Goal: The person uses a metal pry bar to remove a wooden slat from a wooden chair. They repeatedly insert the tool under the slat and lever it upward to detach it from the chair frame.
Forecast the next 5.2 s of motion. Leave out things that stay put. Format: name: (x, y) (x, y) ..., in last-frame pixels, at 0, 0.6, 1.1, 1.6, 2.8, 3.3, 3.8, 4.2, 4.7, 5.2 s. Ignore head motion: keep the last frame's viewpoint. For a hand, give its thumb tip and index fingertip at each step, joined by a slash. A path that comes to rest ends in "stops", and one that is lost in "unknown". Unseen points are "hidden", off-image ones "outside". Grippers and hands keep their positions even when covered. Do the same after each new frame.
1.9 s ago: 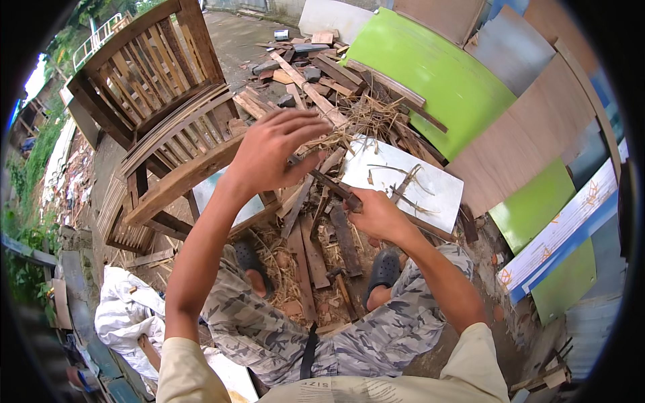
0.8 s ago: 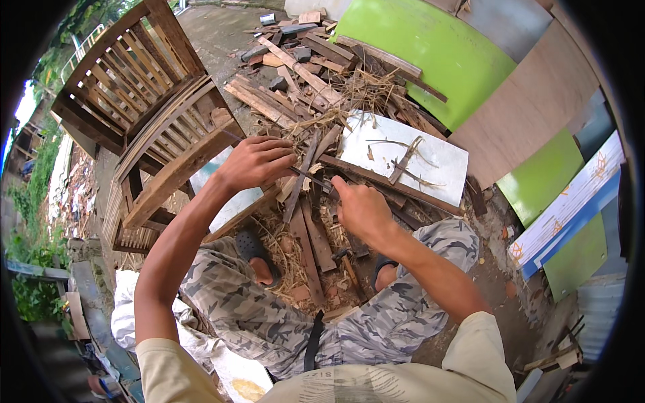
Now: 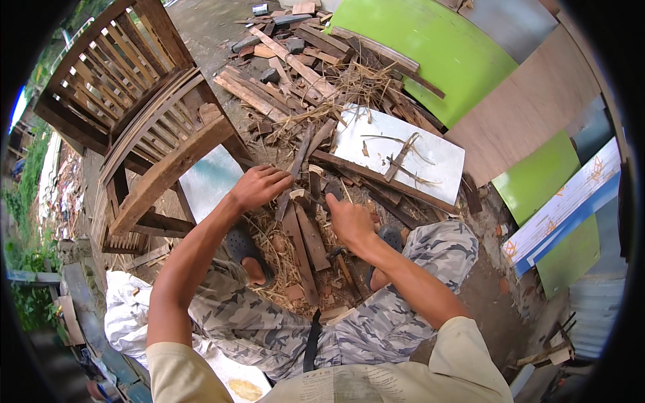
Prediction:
machete with wooden handle: (314, 199) (311, 184) (312, 182) (309, 183) (318, 200) (315, 210) (319, 207) (320, 210) stops
long light-brown wooden slat: (301, 199) (302, 200) (294, 194) (291, 188) (293, 189) (282, 189) (285, 195) (280, 197) (281, 202) (287, 193)
thin wooden strip: (315, 181) (315, 181) (314, 182) (310, 175) (309, 172) (303, 176) (301, 174) (304, 178) (305, 183) (303, 177)
left hand: (278, 190)/(291, 176) (307, 186)/(303, 170) (305, 183)/(296, 178) (299, 176)/(290, 174) (301, 169)/(295, 165) (293, 172)/(283, 171) (299, 172)/(291, 168) (299, 171)/(291, 168) (300, 174)/(291, 171) (308, 177)/(304, 161)
right hand: (338, 217)/(335, 205) (319, 215)/(327, 206) (300, 213)/(310, 217) (302, 212)/(310, 211) (310, 227)/(323, 223) (307, 233)/(314, 235) (313, 231)/(323, 231) (313, 233)/(319, 237) (311, 234)/(322, 231) (312, 227)/(320, 237)

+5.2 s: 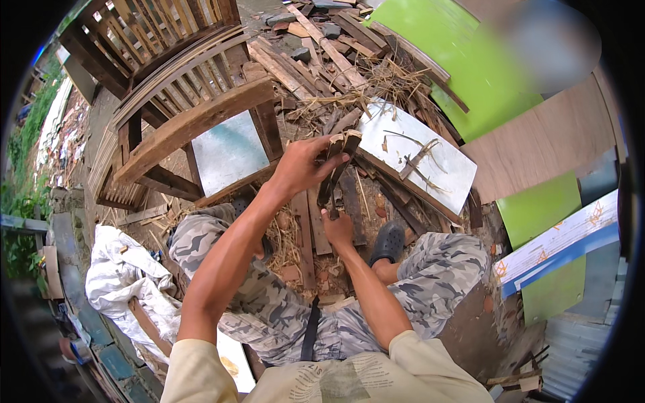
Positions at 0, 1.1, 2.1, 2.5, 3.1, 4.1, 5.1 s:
machete with wooden handle: (332, 198) (334, 200) (347, 222) (364, 207) stops
long light-brown wooden slat: (329, 169) (324, 164) (277, 157) (286, 156) (311, 159) (369, 151) (425, 133)
thin wooden strip: (343, 157) (368, 162) (403, 185) stops
dark weathered wooden slat: (331, 121) (331, 121) (331, 121) (331, 121) (331, 121) (331, 121) (309, 148)
left hand: (342, 158)/(341, 142) (339, 153)/(335, 147) (268, 135)/(265, 138) (256, 125)/(262, 127) (223, 132)/(237, 139) (353, 186)/(345, 192) (297, 184)/(288, 178)
right hand: (324, 210)/(329, 222) (328, 218)/(330, 227) (363, 240)/(369, 232) (352, 201)/(362, 179) (391, 196)/(396, 179) (400, 169)/(406, 144) (410, 162)/(410, 158)

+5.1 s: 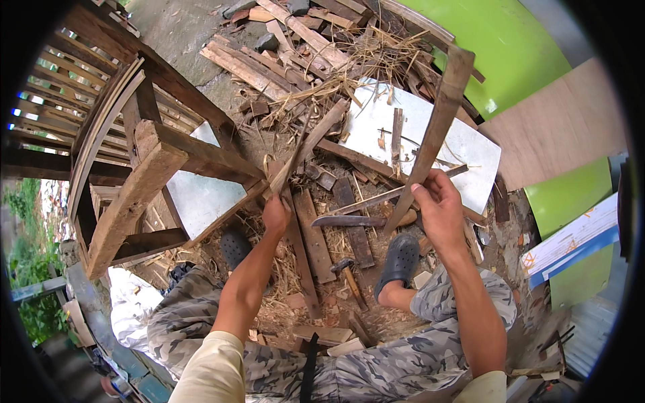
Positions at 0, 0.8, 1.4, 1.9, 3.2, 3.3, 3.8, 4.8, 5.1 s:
long light-brown wooden slat: (435, 136) (442, 169) (400, 229) (398, 223) (432, 204) (425, 200) (389, 211) (248, 267) (244, 239)
dark weathered wooden slat: (290, 161) (399, 233) (389, 270) (388, 261) (406, 258) (394, 252) (337, 284) (258, 281) (251, 275)
left hand: (288, 201)/(277, 195) (360, 252)/(375, 254) (381, 287)/(381, 287) (387, 276)/(383, 283) (344, 298)/(343, 295) (330, 289)/(329, 282) (328, 283)/(306, 242) (220, 226)/(233, 215) (245, 244)/(257, 236)
right hand: (415, 184)/(415, 176) (451, 146)/(441, 134) (438, 145)/(431, 149) (428, 140)/(422, 148) (464, 183)/(447, 165) (449, 200)/(434, 183) (343, 274)/(339, 248) (376, 183)/(389, 169) (360, 251)/(371, 245)

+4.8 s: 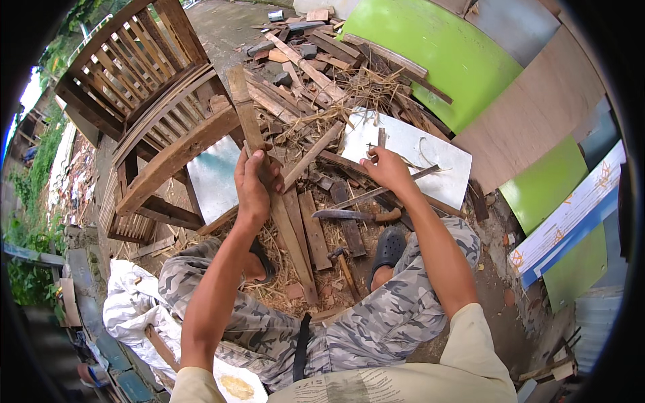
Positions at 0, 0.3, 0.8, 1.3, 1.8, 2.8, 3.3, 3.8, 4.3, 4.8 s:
long light-brown wooden slat: (270, 186) (269, 174) (295, 196) (326, 179) (311, 165) (260, 129) (323, 143) (238, 187) (249, 179) (258, 172)
dark weathered wooden slat: (275, 199) (269, 205) (281, 224) (302, 207) (301, 193) (214, 174) (294, 176) (223, 202) (234, 200) (235, 197)
hand saw with wooden handle: hidden (418, 221) (418, 221) (417, 227) (413, 228) (409, 192) (436, 102) (132, 213) (175, 225) (187, 217)
left hand: (261, 150)/(268, 150) (270, 175)/(277, 176) (292, 199)/(297, 203) (317, 194)/(313, 199) (315, 176)/(309, 163) (280, 130)/(272, 115) (330, 149)/(314, 147) (271, 157)/(259, 155) (267, 149)/(266, 157) (273, 151)/(271, 161)
right hand: (360, 164)/(371, 159) (354, 246)/(363, 244) (403, 232)/(407, 231) (428, 258)/(435, 248) (418, 269)/(424, 261) (459, 206)/(459, 199) (437, 188)/(451, 165) (361, 270)/(368, 234) (349, 291)/(351, 261) (351, 296)/(354, 267)

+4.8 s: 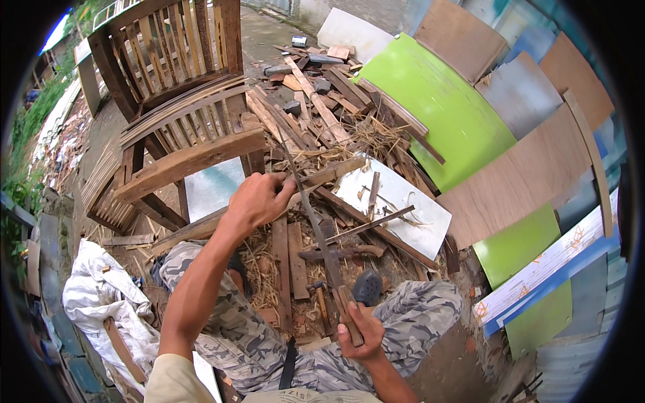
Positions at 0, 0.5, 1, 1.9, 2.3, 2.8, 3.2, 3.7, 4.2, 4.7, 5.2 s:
long light-brown wooden slat: (272, 199) (277, 204) (287, 211) (359, 246) (391, 240) (232, 139) (214, 141) stops
dark weathered wooden slat: (230, 214) (239, 215) (249, 220) (335, 238) (333, 287) (290, 279) stops
hand saw with wooden handle: (324, 250) (331, 250) (335, 246) (410, 177) (439, 197) (427, 196) (386, 178) (311, 181) (293, 180) stops
left hand: (293, 184)/(284, 191) (305, 186)/(290, 197) (318, 195)/(303, 206) (350, 224)/(342, 236) (369, 245)/(364, 255) (262, 131)/(249, 134) (248, 125)/(244, 118) (255, 125)/(255, 120) (256, 120)/(237, 103) (256, 119)/(220, 102) (253, 120)/(225, 98)
right hand: (342, 325)/(351, 300) (345, 323)/(354, 297) (345, 314)/(354, 289) (421, 220)/(419, 214) (437, 218)/(433, 215) (426, 216)/(424, 210) (397, 224)/(406, 207) (338, 249)/(347, 224) (312, 243)/(321, 219) (299, 249)/(309, 218) (301, 255)/(311, 224)

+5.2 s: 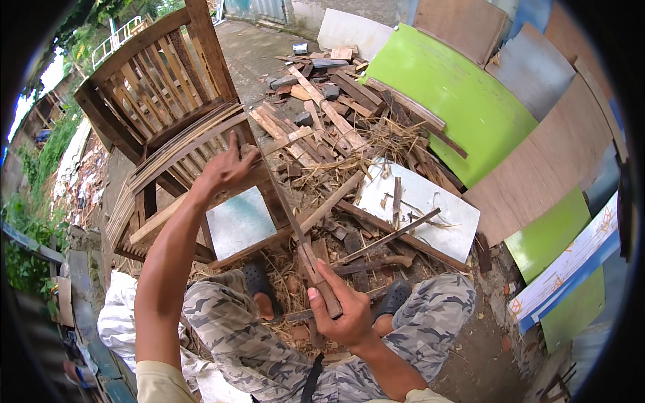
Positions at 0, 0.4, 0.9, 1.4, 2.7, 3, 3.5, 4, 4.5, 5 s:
hand saw with wooden handle: (292, 222) (294, 221) (292, 224) (293, 221) (283, 180) (301, 225) (299, 228) (280, 195) (297, 219) (300, 212)
left hand: (257, 148)/(227, 128) (244, 147)/(230, 152) (249, 143)/(225, 126) (256, 146)/(223, 133) (262, 145)/(224, 132) (265, 145)/(226, 133) (261, 148)/(225, 135) (254, 149)/(219, 134) (249, 145)/(219, 137) (262, 148)/(248, 162)
right hand: (314, 293)/(322, 261) (317, 291)/(325, 260) (314, 292)/(322, 262) (317, 297)/(324, 266) (299, 223)/(301, 200) (321, 273)/(325, 249) (315, 268)/(319, 243) (299, 251)/(304, 227) (321, 277)/(326, 250) (327, 272)/(331, 247)

